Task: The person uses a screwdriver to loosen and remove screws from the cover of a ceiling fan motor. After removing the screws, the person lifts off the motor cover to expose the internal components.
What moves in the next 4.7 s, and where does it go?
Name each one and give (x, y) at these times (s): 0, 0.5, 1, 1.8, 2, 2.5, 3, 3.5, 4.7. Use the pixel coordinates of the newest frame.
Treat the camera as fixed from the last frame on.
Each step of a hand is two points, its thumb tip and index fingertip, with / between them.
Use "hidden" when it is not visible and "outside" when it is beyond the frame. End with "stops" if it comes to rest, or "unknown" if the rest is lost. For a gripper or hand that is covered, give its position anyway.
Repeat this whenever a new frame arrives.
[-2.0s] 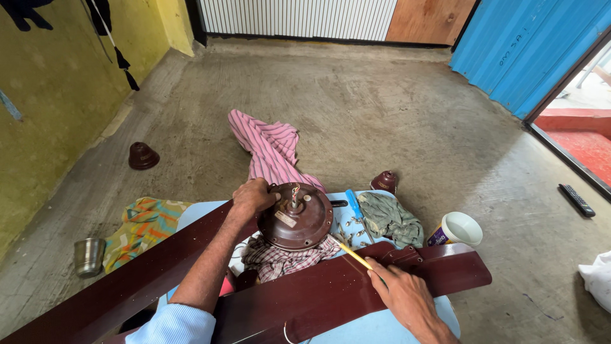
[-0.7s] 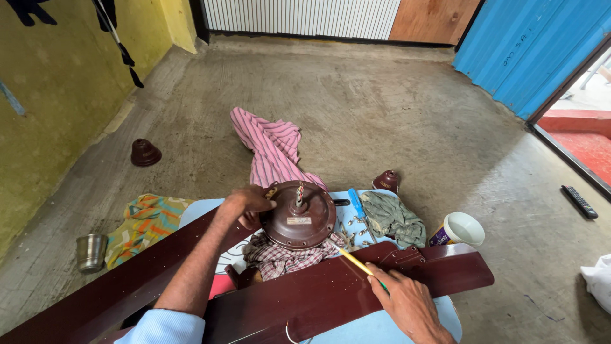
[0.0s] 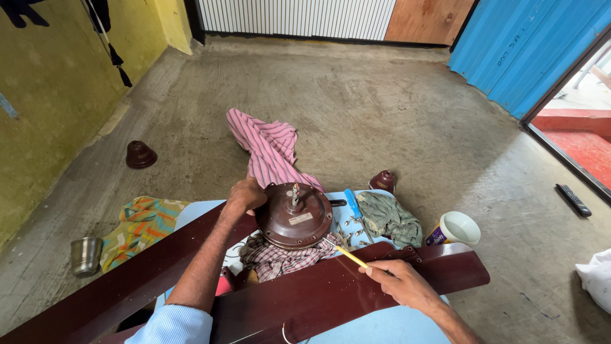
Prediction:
screwdriver with green handle and yellow shaft: (361, 263) (360, 274) (358, 270) (364, 279) (358, 275) (358, 274) (357, 271) (368, 189) (303, 137)
blue-handled screwdriver: (355, 208) (355, 208) (355, 208) (355, 208) (355, 208) (355, 208) (355, 208) (355, 208) (287, 132)
left hand: (261, 196)/(261, 196) (259, 201)/(261, 200) (261, 205)/(261, 200) (260, 202)/(260, 197) (257, 205)/(260, 203) (259, 205)/(260, 203) (262, 201)/(264, 201) (267, 194)/(270, 190) (279, 179)/(281, 185)
right hand: (370, 273)/(365, 272) (369, 285)/(367, 265) (367, 284)/(366, 266) (364, 277)/(355, 284) (361, 280)/(366, 274) (364, 280)/(371, 297) (364, 280)/(369, 273) (363, 211)/(377, 204) (293, 146)/(294, 143)

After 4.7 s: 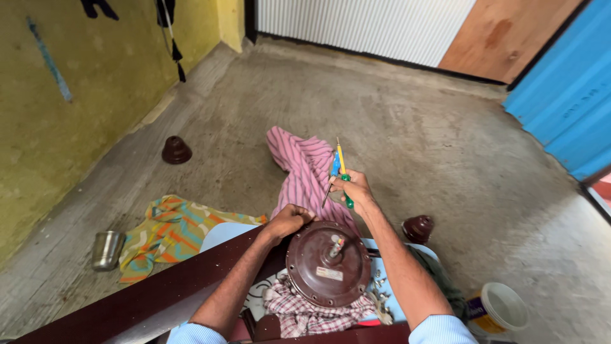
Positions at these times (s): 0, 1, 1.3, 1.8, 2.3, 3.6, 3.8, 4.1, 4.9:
screwdriver with green handle and yellow shaft: (344, 172) (313, 176) (312, 177) (313, 181) (315, 181) (388, 216) (323, 174) (303, 175) (308, 179)
blue-handled screwdriver: (333, 174) (303, 174) (301, 175) (304, 179) (303, 182) (290, 176) (285, 177) (287, 176) (290, 185)
round maroon fan motor cover: (328, 263) (323, 253) stops
fan motor body with shaft: (333, 252) (329, 244) stops
left hand: (312, 215)/(312, 221) (314, 213)/(310, 213) (313, 209)/(310, 210) (308, 200)/(311, 206) (307, 202)/(311, 204) (299, 197)/(303, 195) (297, 198)/(300, 198) (300, 197)/(304, 200) (277, 177)/(291, 175)
right hand: (331, 180)/(332, 176) (305, 188)/(309, 179) (305, 189)/(308, 182) (303, 190)/(308, 183) (305, 191)/(309, 183) (372, 238)/(381, 238) (315, 191)/(322, 189) (291, 192)/(297, 187) (297, 198)/(304, 189)

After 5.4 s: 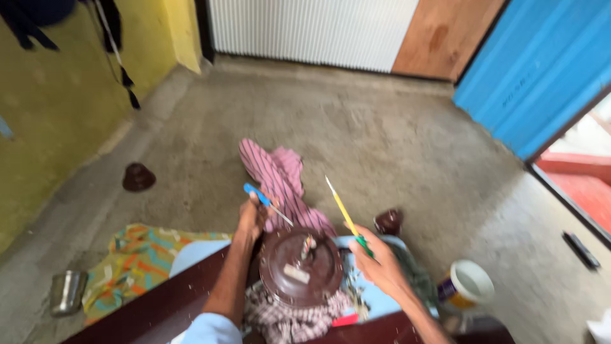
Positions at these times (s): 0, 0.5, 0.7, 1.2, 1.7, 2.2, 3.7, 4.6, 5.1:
screwdriver with green handle and yellow shaft: (349, 222) (390, 335) (379, 342) (377, 343) (377, 341) (373, 343) (365, 342) outside outside
right hand: (352, 247)/(347, 229) outside/(408, 337) outside/(397, 343) outside outside/(394, 343) outside/(388, 343) outside/(380, 340) outside outside

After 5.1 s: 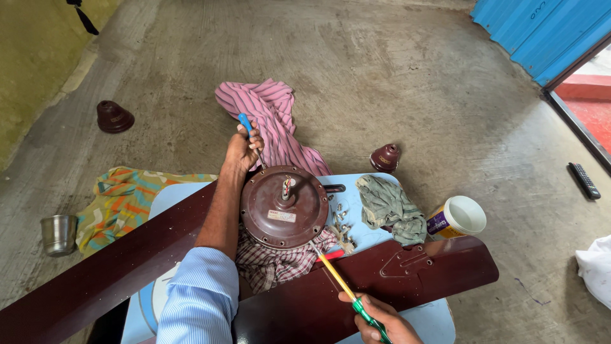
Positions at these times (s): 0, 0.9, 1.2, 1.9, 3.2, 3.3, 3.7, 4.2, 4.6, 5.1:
screwdriver with green handle and yellow shaft: (348, 290) (346, 293) (351, 310) (380, 318) outside stops
blue-handled screwdriver: (250, 132) (247, 137) (223, 137) (225, 163) (210, 234) (210, 233) (208, 239) (207, 254) stops
round maroon fan motor cover: (284, 206) (284, 206) (284, 206) (284, 206) (285, 211) (285, 211) (285, 216) (284, 220) stops
left hand: (241, 122)/(254, 125) (249, 126)/(250, 131) (214, 122)/(225, 129) (219, 181)/(202, 155) (247, 200)/(238, 195) (242, 203)/(239, 192) (270, 201)/(241, 194) (268, 212)/(237, 200) (264, 209)/(236, 196) (264, 211)/(233, 204)
right hand: (366, 298)/(342, 298) (354, 308)/(353, 290) (357, 312)/(361, 290) (370, 241)/(375, 231) (321, 195)/(323, 190) (323, 194)/(325, 190) (316, 195)/(325, 191) (309, 200)/(322, 196) stops

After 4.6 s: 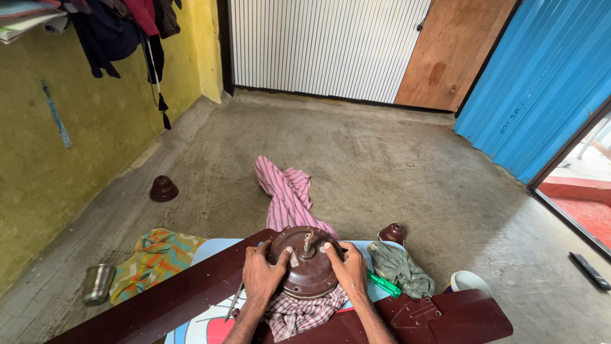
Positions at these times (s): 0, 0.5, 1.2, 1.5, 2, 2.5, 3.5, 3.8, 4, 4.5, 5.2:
blue-handled screwdriver: (240, 288) (241, 288) (241, 287) (243, 281) (243, 281) (260, 252) hidden hidden hidden hidden hidden
round maroon fan motor cover: (305, 261) (306, 261) (306, 261) (307, 254) (308, 252) (309, 251) (309, 246) stops
fan motor body with shaft: (306, 246) (307, 246) (308, 245) (307, 293) stops
left hand: (290, 251)/(266, 242) (291, 250)/(265, 248) (298, 248)/(266, 247) (302, 244)/(267, 238) (292, 242)/(270, 235) (281, 240)/(276, 232) (279, 240)/(276, 225) stops
right hand: (327, 247)/(337, 248) (326, 247)/(337, 248) (322, 247)/(340, 245) (322, 247)/(340, 242) (332, 242)/(339, 241) (335, 241)/(340, 239) (341, 240)/(342, 234) (345, 238)/(344, 231) stops

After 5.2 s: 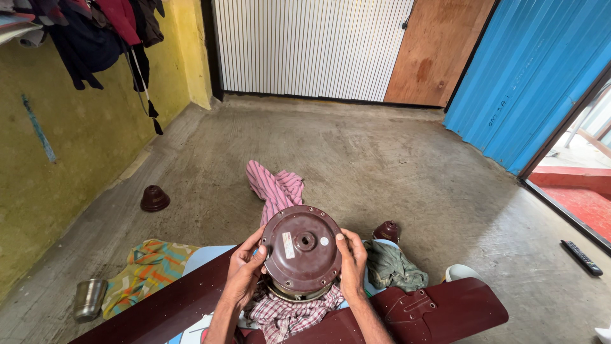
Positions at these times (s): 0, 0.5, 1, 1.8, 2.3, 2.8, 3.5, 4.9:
left hand: (266, 246)/(266, 228) (264, 245)/(267, 231) (265, 244)/(269, 228) (263, 243)/(276, 238) stops

